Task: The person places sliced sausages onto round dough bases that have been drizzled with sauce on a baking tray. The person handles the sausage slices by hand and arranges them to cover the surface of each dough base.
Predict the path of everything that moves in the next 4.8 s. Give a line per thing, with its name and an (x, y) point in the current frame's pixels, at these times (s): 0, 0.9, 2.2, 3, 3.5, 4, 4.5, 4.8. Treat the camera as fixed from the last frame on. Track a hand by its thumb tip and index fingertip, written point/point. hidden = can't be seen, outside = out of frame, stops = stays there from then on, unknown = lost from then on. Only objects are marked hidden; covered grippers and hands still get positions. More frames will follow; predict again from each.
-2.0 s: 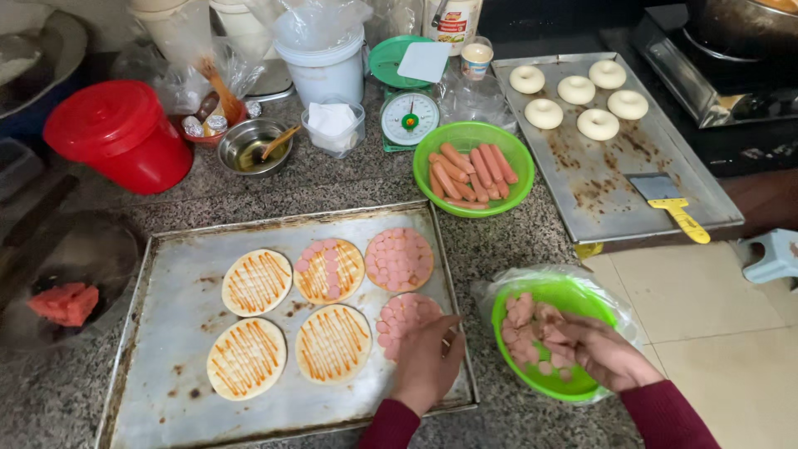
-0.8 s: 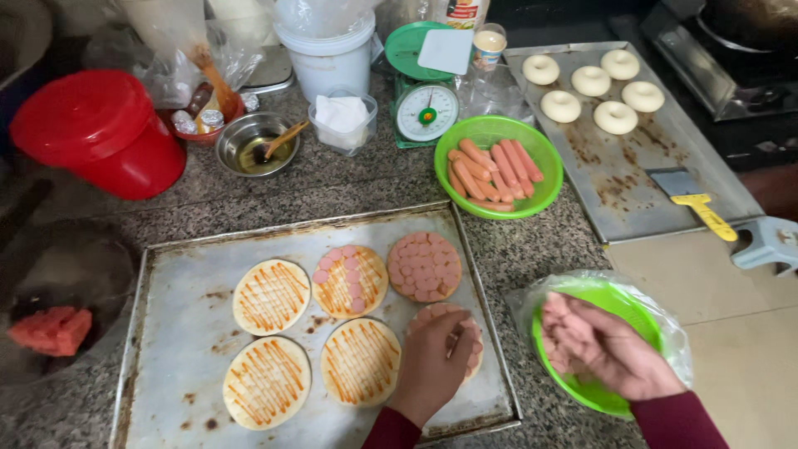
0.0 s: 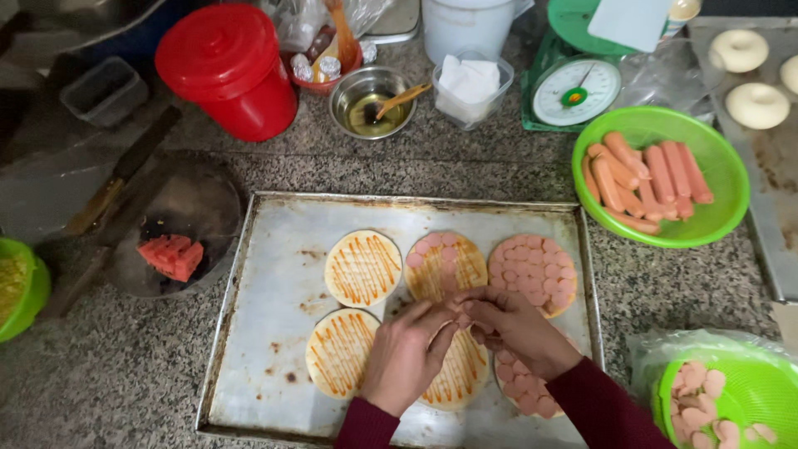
handful of sausage slices: (466, 313) (464, 303) (457, 298) (451, 304) (452, 309) stops
left hand: (455, 325)/(462, 315) (408, 277)/(402, 291) (405, 298)/(410, 276) (435, 300)/(422, 309) (432, 301)/(427, 311) (416, 295)/(418, 303) (428, 304)/(425, 302) (432, 309)/(431, 307)
right hand: (465, 306)/(454, 305) (459, 293)/(450, 290) (460, 290)/(455, 293) (451, 295)/(446, 295) (451, 295)/(443, 294) (448, 301)/(443, 305) stops

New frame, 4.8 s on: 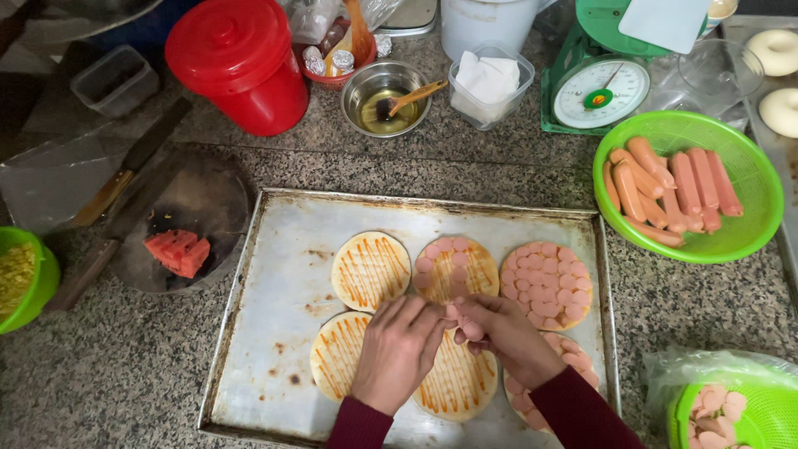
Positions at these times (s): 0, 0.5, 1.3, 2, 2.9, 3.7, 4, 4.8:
handful of sausage slices: (464, 319) (480, 316) (471, 325) (481, 322) (486, 309) (490, 317) (488, 311) (671, 412)
left hand: (444, 318)/(443, 316) (416, 299)/(421, 290) (434, 299)/(433, 311) (433, 308)/(439, 307) (477, 332)/(481, 327) (456, 312)/(459, 314) (489, 336)/(496, 339) outside
right hand: (456, 306)/(453, 313) (481, 298)/(468, 305) (471, 310)/(457, 309) (482, 319)/(471, 304) (482, 303)/(478, 289) (497, 312)/(486, 297) (505, 294)/(476, 284) (681, 385)/(670, 394)

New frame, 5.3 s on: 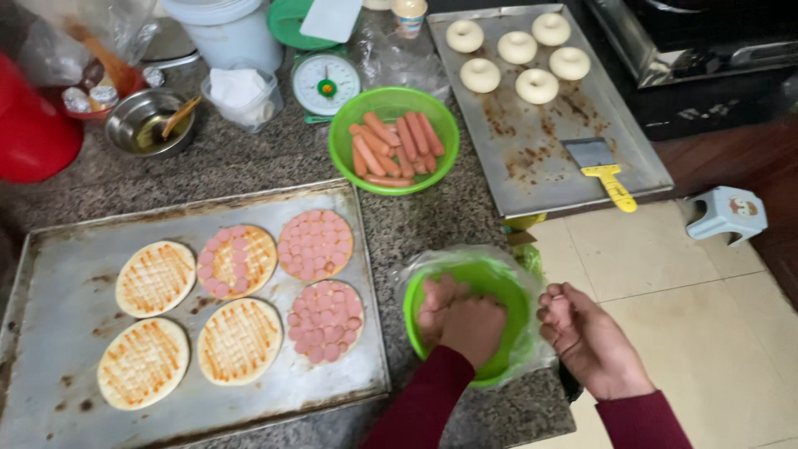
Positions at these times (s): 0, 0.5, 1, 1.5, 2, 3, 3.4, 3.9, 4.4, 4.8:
handful of sausage slices: (557, 314) (513, 303) (341, 323) (284, 319) (447, 289) (523, 299) (511, 308) (378, 311) (274, 317) (293, 301)
left hand: (490, 325)/(491, 330) (484, 315)/(480, 325) (331, 321)/(327, 302) (265, 315)/(265, 334) (380, 314)/(383, 318) (486, 327)/(486, 334) (480, 312)/(485, 313) (356, 315)/(358, 315) (224, 319)/(230, 316) (241, 297)/(236, 312)
right hand: (564, 287)/(554, 294) (513, 300)/(502, 290) (344, 323)/(332, 317) (283, 316)/(278, 308) (447, 283)/(441, 280) (526, 289)/(509, 286) (510, 297)/(495, 300) (373, 308)/(368, 309) (269, 303)/(263, 309) (295, 286)/(285, 294)

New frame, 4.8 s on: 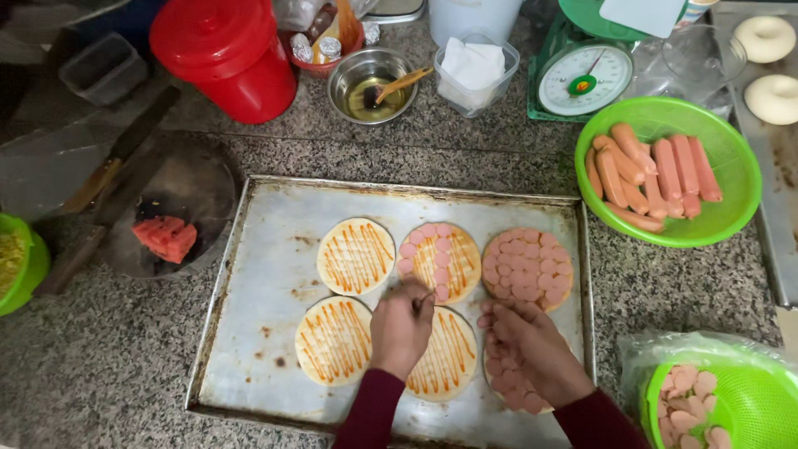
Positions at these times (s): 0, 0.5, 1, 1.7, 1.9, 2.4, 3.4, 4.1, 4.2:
handful of sausage slices: (490, 322) (488, 321) (487, 312) (467, 302) (470, 293) (476, 283) stops
round sausage slice: hidden hidden hidden (442, 288) (405, 274) hidden hidden hidden hidden
left hand: (432, 297)/(425, 311) (427, 293)/(422, 292) (442, 315)/(445, 294) (432, 289)/(436, 295) (408, 273)/(404, 288) (426, 244)/(431, 243) (452, 275)/(460, 259) (418, 261)/(425, 260) (431, 258)/(437, 255)
right hand: (497, 307)/(481, 310) (496, 307)/(480, 312) (488, 295)/(475, 285) (462, 294)/(454, 281) (467, 286)/(458, 273) (478, 281)/(471, 262) (472, 271)/(460, 270) stops

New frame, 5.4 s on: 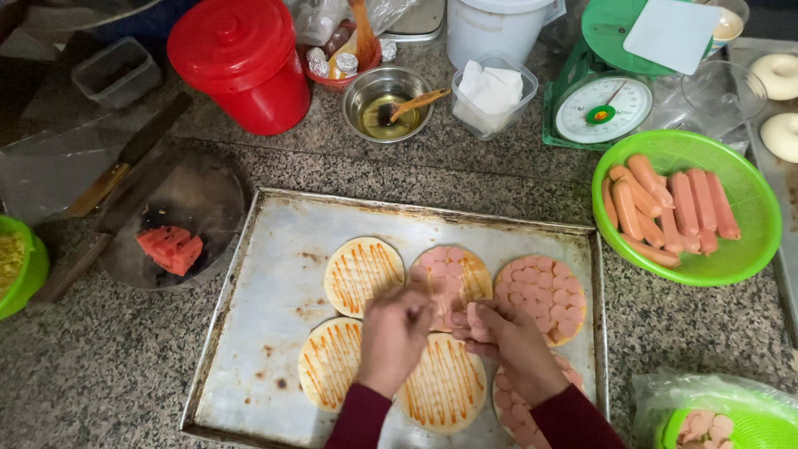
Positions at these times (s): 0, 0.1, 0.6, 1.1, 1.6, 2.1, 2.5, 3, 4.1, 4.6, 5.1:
left hand: (437, 303)/(432, 319) (419, 299)/(410, 318) (434, 299)/(427, 293) (455, 308)/(461, 297) (428, 271)/(427, 292) (430, 264)/(420, 273) (454, 308)/(451, 313) (430, 291)/(432, 299) (451, 309)/(449, 313) (454, 310)/(455, 314) (440, 303)/(443, 310)
right hand: (477, 307)/(469, 308) (478, 306)/(467, 307) (480, 312)/(469, 305) (469, 314)/(464, 309) (481, 303)/(477, 303) (481, 298)/(471, 298) (472, 298)/(464, 298) (477, 306)/(466, 296) (468, 312)/(460, 296) (466, 311)/(463, 307) (455, 319)/(452, 303)

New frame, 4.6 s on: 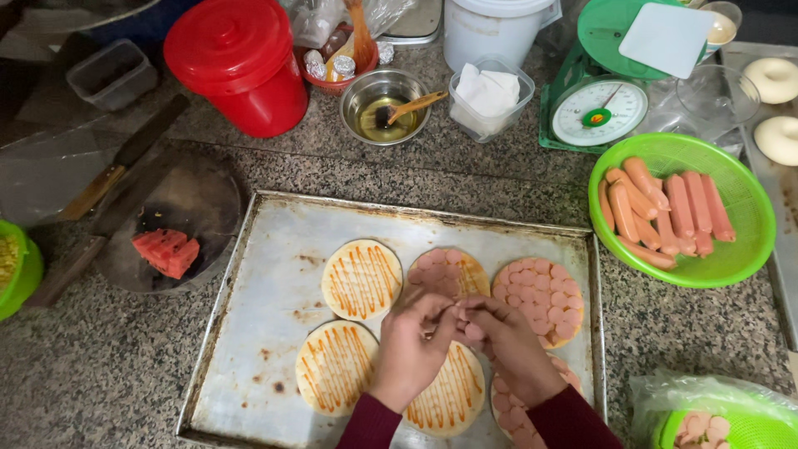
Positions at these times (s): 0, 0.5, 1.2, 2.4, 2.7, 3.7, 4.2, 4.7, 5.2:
handful of sausage slices: (466, 323) (459, 318) (469, 322) (464, 325) (473, 331) (487, 327) (481, 324) (493, 320) (515, 307)
round sausage slice: hidden hidden hidden hidden (453, 299) (420, 291) hidden hidden hidden
left hand: (452, 313)/(453, 316) (438, 305)/(441, 312) (454, 311)/(444, 319) (453, 319)/(457, 317) (450, 310)/(450, 309) (424, 297)/(414, 278) (437, 301)/(437, 294) (477, 298)/(470, 311) (474, 268)/(473, 275)
right hand: (464, 313)/(461, 310) (453, 321)/(450, 305) (470, 307)/(459, 303) (466, 308)/(457, 320) (471, 307)/(457, 311) (491, 302)/(474, 315) (491, 300)/(475, 309) (500, 296)/(481, 305) (517, 299)/(514, 283)

